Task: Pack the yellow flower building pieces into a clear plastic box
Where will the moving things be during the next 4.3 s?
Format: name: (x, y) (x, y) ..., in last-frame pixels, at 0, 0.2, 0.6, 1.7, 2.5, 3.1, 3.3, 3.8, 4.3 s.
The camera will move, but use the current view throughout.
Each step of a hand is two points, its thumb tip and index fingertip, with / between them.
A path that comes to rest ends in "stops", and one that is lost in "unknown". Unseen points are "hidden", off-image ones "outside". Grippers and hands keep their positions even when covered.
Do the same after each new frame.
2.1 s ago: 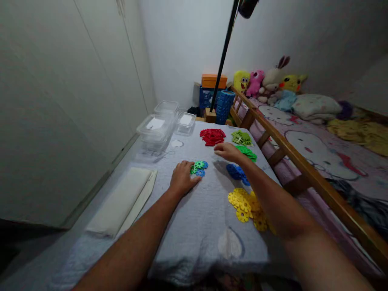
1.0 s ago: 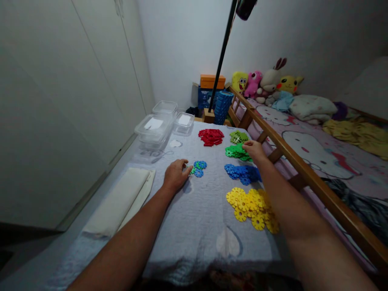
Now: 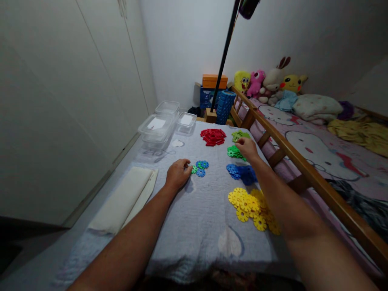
blue flower piece: (205, 165) (205, 165) (204, 164) (250, 167) hidden hidden hidden hidden hidden
green flower piece: (201, 165) (201, 165) (201, 165) (201, 165) (201, 165) (202, 165) (206, 166) (241, 147) (238, 147)
left hand: (190, 167)/(190, 164) (191, 167)/(191, 165) (193, 170)/(192, 166) (196, 176)/(192, 166) stops
right hand: (237, 145)/(235, 146) (213, 160)/(211, 160) (206, 167)/(204, 161) (251, 167)/(252, 167) (224, 165)/(222, 164) (206, 166)/(202, 162) (209, 168)/(204, 164) (244, 148)/(242, 146) (241, 148)/(238, 147)

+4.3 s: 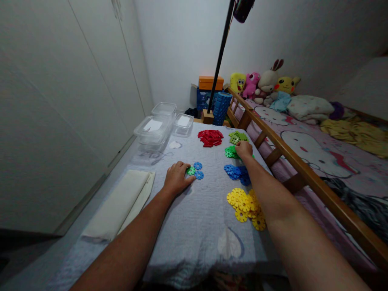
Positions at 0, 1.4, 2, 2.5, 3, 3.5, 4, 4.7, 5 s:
blue flower piece: (199, 175) (216, 169) (252, 169) hidden hidden hidden hidden hidden hidden
blue flower piece: (198, 166) (198, 166) (198, 166) (198, 166) (197, 164) (208, 164) (228, 168) hidden hidden
left hand: (194, 177)/(191, 168) (189, 173)/(190, 168) (188, 173)/(189, 167) (188, 173)/(189, 167) (184, 171)/(188, 163) (181, 170)/(184, 164) stops
right hand: (239, 148)/(235, 148) (218, 168)/(218, 167) (250, 167)/(254, 168) (250, 164)/(250, 165) (200, 166)/(197, 160) (211, 163)/(209, 162) (231, 166)/(228, 166) (201, 170)/(200, 166) (190, 172)/(190, 166)

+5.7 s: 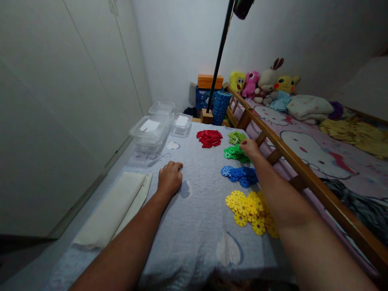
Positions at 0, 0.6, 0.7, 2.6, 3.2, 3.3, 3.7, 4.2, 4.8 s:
folded cream cloth: (115, 208) (115, 208) (115, 208) (130, 196) (124, 204) stops
clear plastic box: (150, 135) (150, 135) (150, 135) (150, 135) (166, 149) (173, 157) (184, 172) stops
clear lid with white label: (150, 126) (150, 126) (150, 126) (150, 126) (166, 141) (173, 148) (184, 163) stops
left hand: (178, 171)/(182, 167) (178, 172)/(182, 168) (179, 172)/(182, 168) (129, 198)/(127, 193) (121, 195)/(132, 180) (119, 195)/(130, 179) (113, 197)/(122, 169) (110, 193)/(118, 166) (116, 192)/(117, 165)
right hand: (241, 147)/(239, 146) (243, 149)/(241, 148) (242, 148)/(240, 147) (155, 135)/(159, 137) (177, 153)/(182, 147) (185, 162)/(190, 155) (197, 177)/(201, 170) stops

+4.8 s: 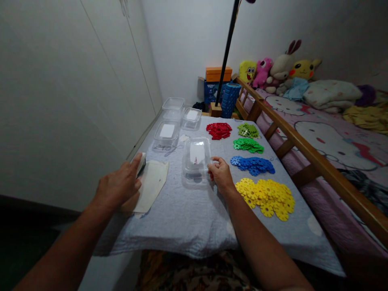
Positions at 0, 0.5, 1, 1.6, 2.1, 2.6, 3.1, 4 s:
clear plastic box: (197, 162) (196, 162) (198, 162) (199, 161) (199, 162) (200, 162) (202, 166) (203, 167)
clear lid with white label: (197, 153) (196, 153) (198, 155) (199, 155) (199, 156) (200, 155) (202, 160) (204, 163)
left hand: (140, 176)/(139, 155) (136, 173)/(136, 158) (148, 174)/(146, 166) (155, 179)/(151, 178) (179, 175)/(176, 166) (191, 164)/(186, 157) (195, 168)/(189, 155) (204, 184)/(187, 155)
right hand: (208, 165)/(211, 160) (208, 165)/(211, 160) (209, 165)/(211, 158) (210, 162)/(213, 158) (211, 166)/(213, 157) (213, 163)/(213, 160) (211, 148)/(212, 148) (212, 152)/(215, 144)

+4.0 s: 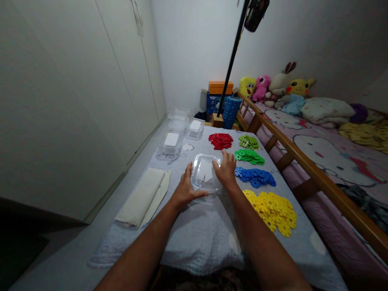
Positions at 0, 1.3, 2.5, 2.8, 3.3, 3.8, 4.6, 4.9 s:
left hand: (207, 194)/(190, 163) (200, 191)/(193, 167) (211, 197)/(205, 174) (211, 196)/(204, 174) (211, 196)/(204, 174) (210, 195)/(203, 174) (218, 199)/(211, 177) (223, 199)/(213, 179)
right hand: (214, 162)/(217, 154) (201, 192)/(199, 189) (211, 153)/(212, 161) (209, 156)/(211, 161) (209, 156)/(212, 158) stops

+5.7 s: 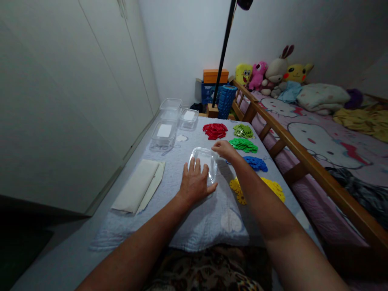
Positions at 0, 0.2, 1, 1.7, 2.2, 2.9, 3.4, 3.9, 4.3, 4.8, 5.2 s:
clear lid with white label: (203, 165) (203, 165) (203, 165) (202, 165) (203, 165) (183, 160) (180, 165) (182, 164) (183, 163) (181, 158) (181, 158)
left hand: (215, 184)/(206, 167) (215, 184)/(206, 166) (216, 185)/(207, 166) (215, 179)/(205, 166) (216, 179)/(207, 166) (174, 156)/(179, 158) (172, 170)/(168, 158) (180, 173)/(179, 164) (188, 181)/(190, 176) (192, 166)/(192, 161) (197, 172)/(190, 161)
right hand: (212, 150)/(213, 152) (213, 154)/(216, 152) (214, 154)/(216, 150) (217, 164)/(214, 147) (213, 167)/(216, 148) (212, 168)/(215, 152) (219, 174)/(219, 162) (220, 172)/(221, 162) (220, 170)/(220, 162) (227, 169)/(228, 163) (260, 180)/(265, 176)

